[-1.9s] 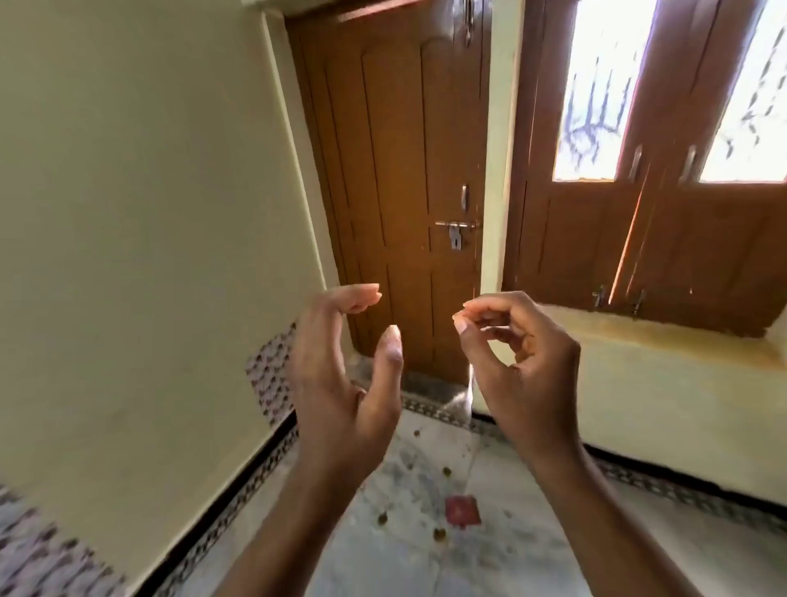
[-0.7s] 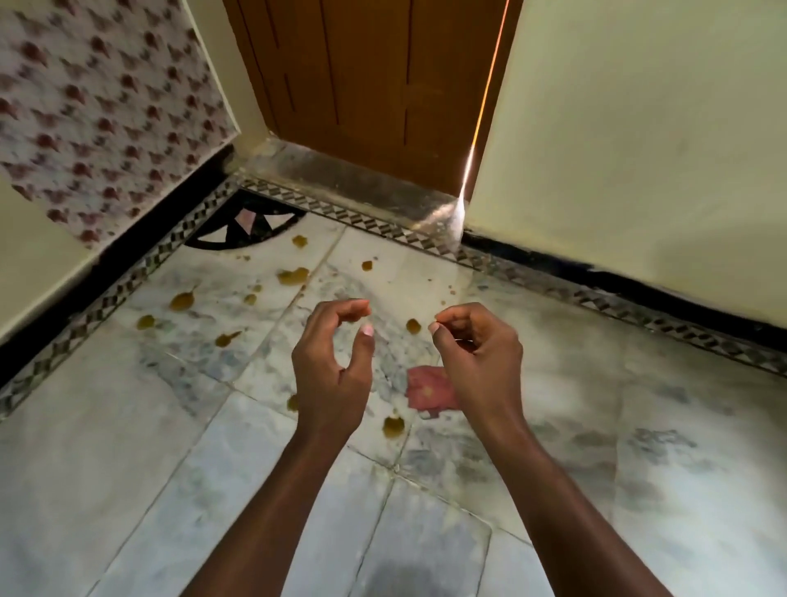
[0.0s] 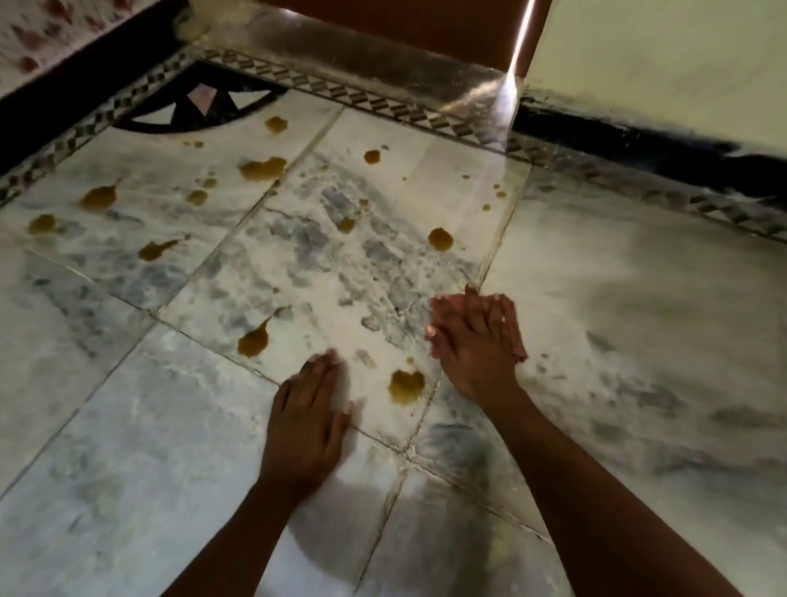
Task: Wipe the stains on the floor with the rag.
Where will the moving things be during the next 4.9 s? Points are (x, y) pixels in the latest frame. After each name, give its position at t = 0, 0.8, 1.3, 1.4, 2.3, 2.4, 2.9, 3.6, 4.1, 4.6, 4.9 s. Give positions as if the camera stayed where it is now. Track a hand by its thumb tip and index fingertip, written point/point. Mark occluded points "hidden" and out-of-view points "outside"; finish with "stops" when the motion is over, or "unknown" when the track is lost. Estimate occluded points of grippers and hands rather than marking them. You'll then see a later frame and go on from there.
pink rag: (480, 326) (433, 377) (427, 408) (455, 400) (434, 380) (434, 358) (466, 363) (353, 398) (337, 375) (305, 334) (276, 294)
left hand: (345, 402)/(337, 360) (330, 398)/(332, 356) (327, 401)/(330, 360) (327, 404)/(329, 361) (325, 408)/(328, 363) (326, 407)/(329, 363) (324, 404)/(327, 364) (181, 390)/(139, 378) stops
right hand: (433, 330)/(437, 303) (410, 393)/(411, 350) (407, 436)/(400, 389) (435, 419)/(435, 371) (404, 397)/(412, 354) (396, 363)/(417, 328) (431, 351)/(464, 327) (316, 429)/(325, 379) (305, 404)/(316, 357) (277, 359)/(284, 317) (241, 310)/(261, 271)

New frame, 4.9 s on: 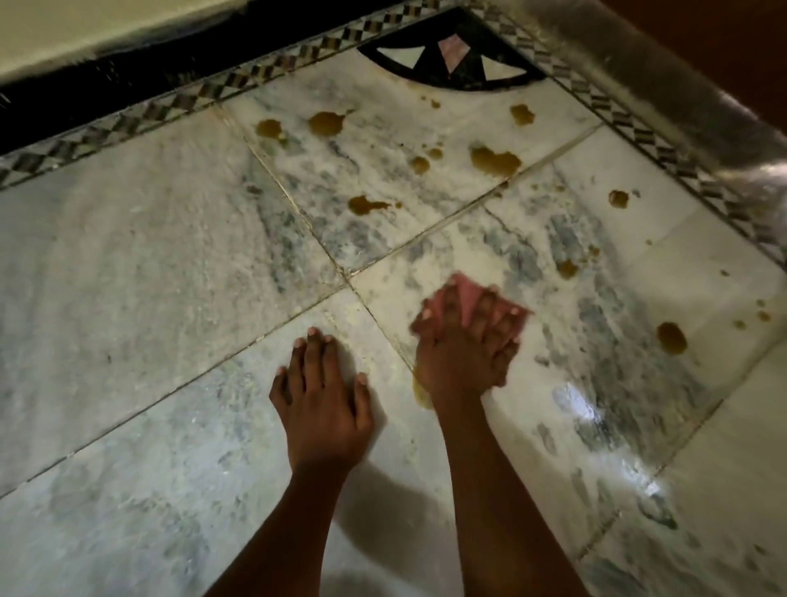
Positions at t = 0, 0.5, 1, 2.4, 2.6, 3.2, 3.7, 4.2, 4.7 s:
pink rag: (473, 318) (453, 313) (461, 341) (505, 335) (444, 367) (443, 327) (440, 279) (436, 277) (416, 231)
left hand: (356, 374)/(322, 340) (355, 374)/(322, 341) (354, 373)/(322, 338) (291, 311)/(267, 283) (290, 311)/(267, 285) (291, 310)/(271, 283) (291, 312)/(275, 285) (271, 215)/(256, 188) (270, 201)/(251, 185)
right hand: (432, 317)/(468, 285) (431, 322)/(427, 286) (420, 353)/(434, 316) (451, 327)/(493, 302) (401, 388)/(423, 339) (410, 350)/(431, 309) (412, 299)/(433, 257) (404, 291)/(425, 259) (383, 246)/(406, 212)

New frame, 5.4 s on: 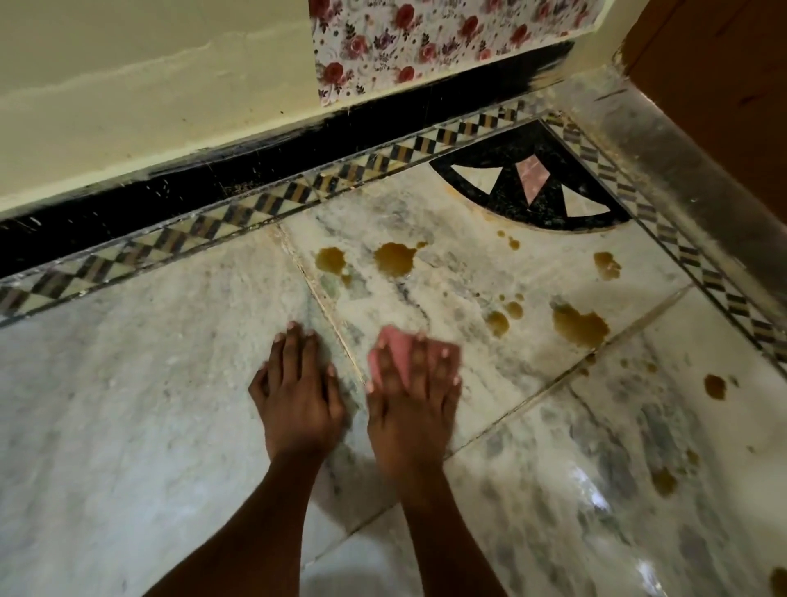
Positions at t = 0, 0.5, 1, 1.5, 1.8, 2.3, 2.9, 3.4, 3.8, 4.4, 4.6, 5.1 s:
pink rag: (414, 363) (424, 388) (420, 387) (404, 408) (422, 348) (390, 297) (329, 249) (316, 241) (329, 199) (305, 214) (351, 253) (361, 265)
left hand: (328, 369)/(308, 337) (327, 370)/(309, 338) (328, 369)/(311, 337) (319, 362)/(301, 332) (273, 319)/(249, 287) (264, 316)/(247, 287) stops
right hand: (378, 382)/(394, 340) (382, 410)/(403, 368) (379, 411)/(392, 368) (370, 434)/(375, 388) (376, 351)/(415, 318) (348, 309)/(370, 279) (302, 267)/(306, 236) (291, 266)/(291, 231) (296, 212)/(314, 181) (288, 236)/(289, 203) (335, 275)/(332, 242) (343, 286)/(344, 251)

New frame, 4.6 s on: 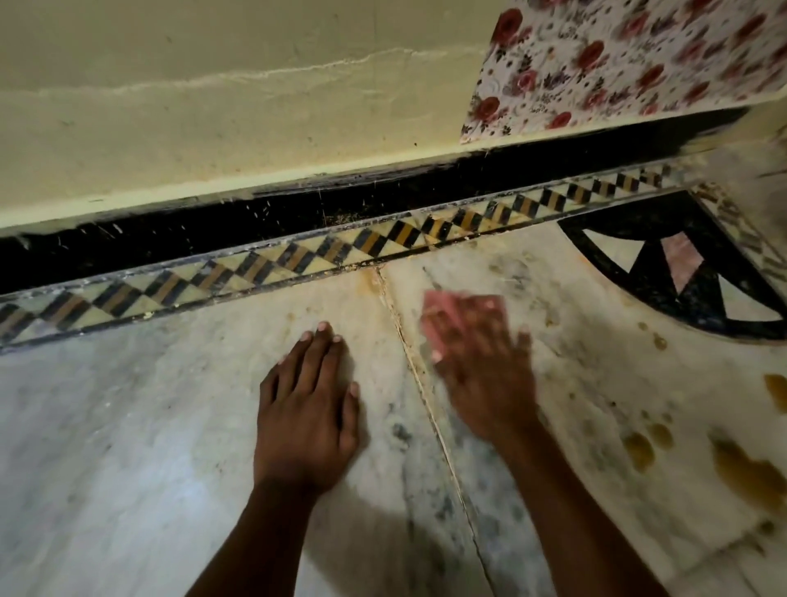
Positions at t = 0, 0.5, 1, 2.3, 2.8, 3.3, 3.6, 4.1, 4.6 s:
pink rag: (465, 322) (476, 341) (503, 392) (610, 458) (605, 408) (581, 374) (648, 438) (657, 467) (684, 520)
left hand: (350, 386)/(333, 341) (349, 386)/(333, 340) (353, 387)/(336, 340) (510, 503)/(490, 442) (507, 501)/(491, 440) (509, 501)/(492, 440) (507, 500)/(490, 436) (512, 503)/(490, 439) (517, 507)/(491, 442)
right hand: (440, 346)/(441, 302) (450, 363)/(455, 317) (468, 419)/(481, 366) (568, 482)/(570, 425) (557, 423)/(569, 377) (542, 388)/(549, 346) (607, 448)/(619, 403) (614, 489)/(626, 436) (644, 540)/(648, 480)

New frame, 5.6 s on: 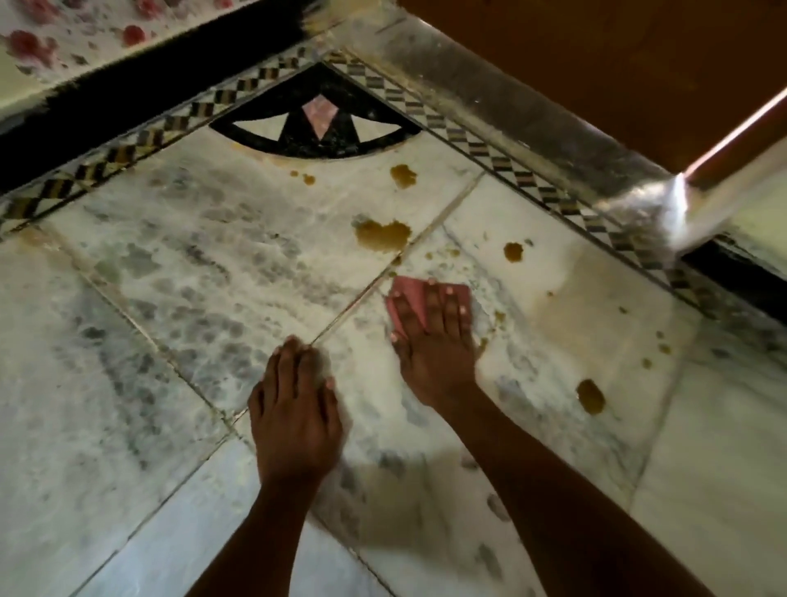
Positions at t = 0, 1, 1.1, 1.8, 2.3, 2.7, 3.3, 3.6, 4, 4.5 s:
pink rag: (429, 308) (469, 320) (450, 350) (543, 401) (588, 400) (613, 424) (609, 385) (622, 449) (627, 453) (638, 446)
left hand: (324, 383)/(304, 352) (324, 383)/(304, 354) (325, 383)/(305, 353) (433, 397)/(421, 353) (449, 407)/(450, 363) (448, 405)/(452, 365) (451, 406)/(453, 363) (453, 407)/(454, 367) (518, 393)/(513, 351) (524, 390)/(516, 348)
right hand: (400, 328)/(408, 294) (424, 329)/(445, 296) (412, 372)/(427, 331) (504, 410)/(518, 375) (543, 401)/(563, 370) (566, 414)/(613, 395) (551, 368)/(596, 349) (582, 461)/(606, 422) (590, 471)/(607, 427) (602, 465)/(615, 421)

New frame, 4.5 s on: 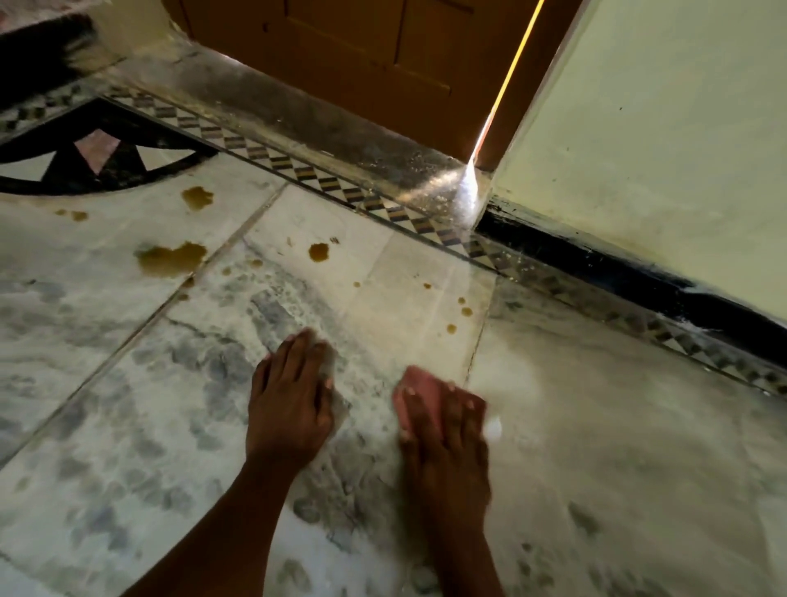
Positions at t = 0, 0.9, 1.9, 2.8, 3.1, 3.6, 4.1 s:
pink rag: (439, 406) (443, 414) (479, 332) (471, 307) (403, 341) (380, 382) (336, 356)
left hand: (327, 382)/(320, 342) (328, 380)/(320, 343) (325, 380)/(319, 344) (326, 379)/(320, 342) (324, 379)/(317, 343) (285, 383)/(280, 346) (206, 358)/(187, 328)
right hand: (406, 435)/(414, 389) (512, 402)/(512, 398) (468, 321)/(501, 312) (460, 304)/(482, 282) (392, 352)/(402, 314) (367, 395)/(378, 349) (322, 371)/(344, 324)

